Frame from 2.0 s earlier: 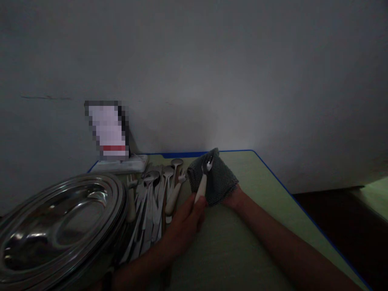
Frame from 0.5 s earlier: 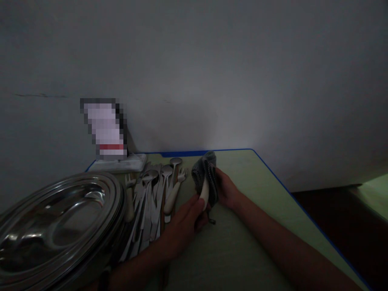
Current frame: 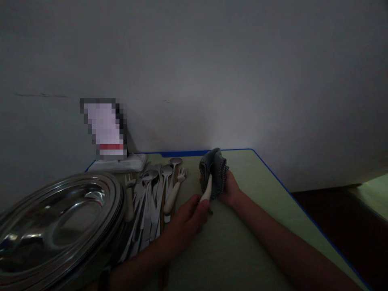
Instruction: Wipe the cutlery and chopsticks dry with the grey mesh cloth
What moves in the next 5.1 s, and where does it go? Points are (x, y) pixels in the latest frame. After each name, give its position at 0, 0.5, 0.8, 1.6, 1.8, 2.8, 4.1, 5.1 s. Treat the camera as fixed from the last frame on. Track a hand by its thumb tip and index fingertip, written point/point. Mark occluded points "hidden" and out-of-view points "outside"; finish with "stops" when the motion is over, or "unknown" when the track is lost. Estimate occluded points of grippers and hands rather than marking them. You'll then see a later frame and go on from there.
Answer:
grey mesh cloth: (214, 171) (209, 172) (207, 172) (203, 177) (205, 178) (205, 176) (194, 188) (194, 188)
fork with cream handle: (209, 185) (208, 187) (208, 188) (201, 187) (202, 189) (208, 196) hidden (258, 156)
left hand: (209, 201)/(209, 212) (206, 200)/(211, 217) (210, 203)/(214, 216) (207, 199)/(206, 211) (209, 202)/(206, 217) (215, 213)/(214, 227) (211, 209)/(214, 220) (211, 219)/(216, 228)
right hand: (213, 162)/(206, 169) (211, 160)/(204, 167) (207, 164)/(203, 168) (202, 175)/(199, 175) (200, 175)/(198, 176) (205, 167)/(200, 170) unknown

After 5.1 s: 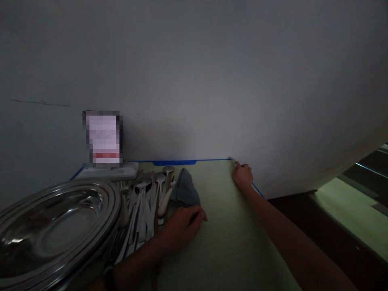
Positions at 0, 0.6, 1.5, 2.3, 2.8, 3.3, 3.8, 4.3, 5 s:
grey mesh cloth: (186, 190) (186, 190) (186, 190) (201, 170) (203, 172) (203, 175) (197, 179) (199, 176) (202, 178)
fork with cream handle: (167, 197) hidden hidden (191, 181) (191, 181) (196, 185) (194, 198) (195, 188) (196, 187)
left hand: (203, 214)/(207, 223) (182, 199)/(185, 197) (170, 202)/(169, 199) (188, 189)/(189, 181) (196, 196)/(201, 196) (198, 201)/(205, 201) (200, 206)/(209, 208) (198, 203)/(206, 205) (199, 203)/(207, 205)
right hand: (236, 167)/(237, 163) (237, 169)/(237, 165) (200, 205)/(201, 183) (205, 176)/(205, 170) (207, 178)/(207, 170) (211, 170)/(205, 172) (199, 178)/(196, 175) (209, 174)/(204, 175) (211, 167)/(203, 169)

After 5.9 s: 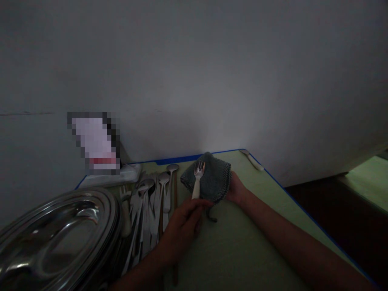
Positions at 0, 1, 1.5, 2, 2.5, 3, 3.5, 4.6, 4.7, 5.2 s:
grey mesh cloth: (207, 177) (209, 179) (214, 179) (215, 179) (215, 180) (216, 176) (216, 173) (205, 177) stops
fork with cream handle: (197, 184) (204, 195) (201, 187) (202, 187) (203, 188) (206, 190) (203, 187) (203, 197) stops
left hand: (203, 207)/(211, 207) (208, 216)/(220, 218) (202, 203)/(200, 186) (203, 204)/(201, 188) (203, 204)/(200, 187) (204, 206)/(205, 189) (202, 204)/(201, 187) (207, 207)/(210, 195) stops
right hand: (214, 168)/(209, 169) (211, 167)/(209, 174) (218, 164)/(207, 167) (218, 166)/(209, 164) (218, 162)/(206, 159) unknown

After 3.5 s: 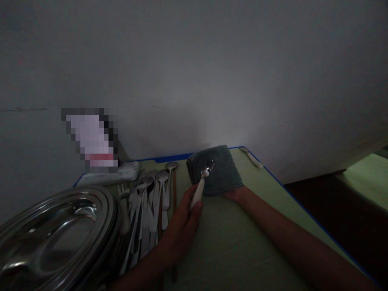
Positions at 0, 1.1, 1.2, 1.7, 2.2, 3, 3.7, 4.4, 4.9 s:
grey mesh cloth: (215, 171) (204, 175) (204, 175) (204, 174) (204, 174) (204, 174) (212, 176) (211, 180) (211, 180)
fork with cream handle: (201, 184) (202, 194) (202, 194) (202, 194) (202, 194) (202, 193) (200, 186) stops
left hand: (201, 202)/(200, 184) (206, 205)/(209, 192) (206, 205)/(209, 191) (206, 206)/(209, 192) (206, 206)/(209, 192) (206, 206)/(209, 191) (202, 202)/(202, 191) (203, 203)/(204, 191) (204, 203)/(205, 193)
right hand: (213, 164)/(207, 166) (205, 175)/(202, 170) (206, 174)/(203, 171) (208, 169)/(204, 171) (208, 169)/(205, 171) (210, 169)/(206, 171) (225, 156)/(210, 159) (214, 164)/(205, 166) (213, 165)/(206, 167)

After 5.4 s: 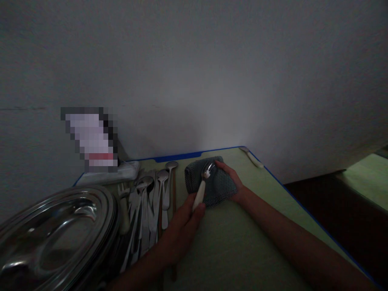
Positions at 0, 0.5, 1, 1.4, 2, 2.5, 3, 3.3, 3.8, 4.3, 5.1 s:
left hand: (204, 202)/(206, 190) (204, 202)/(207, 190) (203, 201)/(204, 190) (204, 203)/(207, 197) (206, 207)/(209, 194) (206, 207)/(210, 194) (207, 208)/(210, 194) (207, 208)/(210, 195) stops
right hand: (214, 165)/(206, 166) (214, 164)/(206, 166) (224, 155)/(205, 161) (209, 165)/(203, 169) (207, 169)/(204, 171) stops

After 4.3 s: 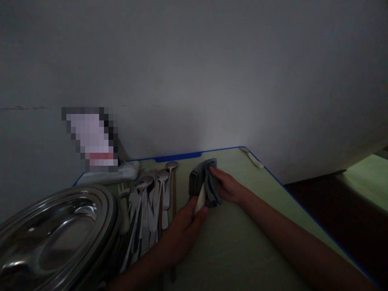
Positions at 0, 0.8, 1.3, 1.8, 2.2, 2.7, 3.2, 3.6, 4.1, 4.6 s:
grey mesh cloth: (205, 179) (204, 179) (205, 180) (205, 180) (205, 180) (205, 181) (205, 181) (206, 182) (206, 182) (207, 187)
left hand: (207, 208)/(211, 198) (208, 208)/(211, 198) (208, 207)/(211, 196) (208, 208)/(211, 196) (207, 208)/(212, 198) (202, 203)/(200, 190) (198, 202)/(201, 191) (198, 222)/(204, 192) (199, 219)/(205, 195) (200, 205)/(205, 202)
right hand: (208, 169)/(206, 172) (207, 168)/(206, 172) (207, 169)/(206, 172) (208, 169)/(207, 172) (208, 170)/(206, 172) (210, 183)/(208, 176) (207, 172)/(206, 174) (206, 171)/(206, 175) (206, 170)/(205, 174) (210, 186)/(205, 178)

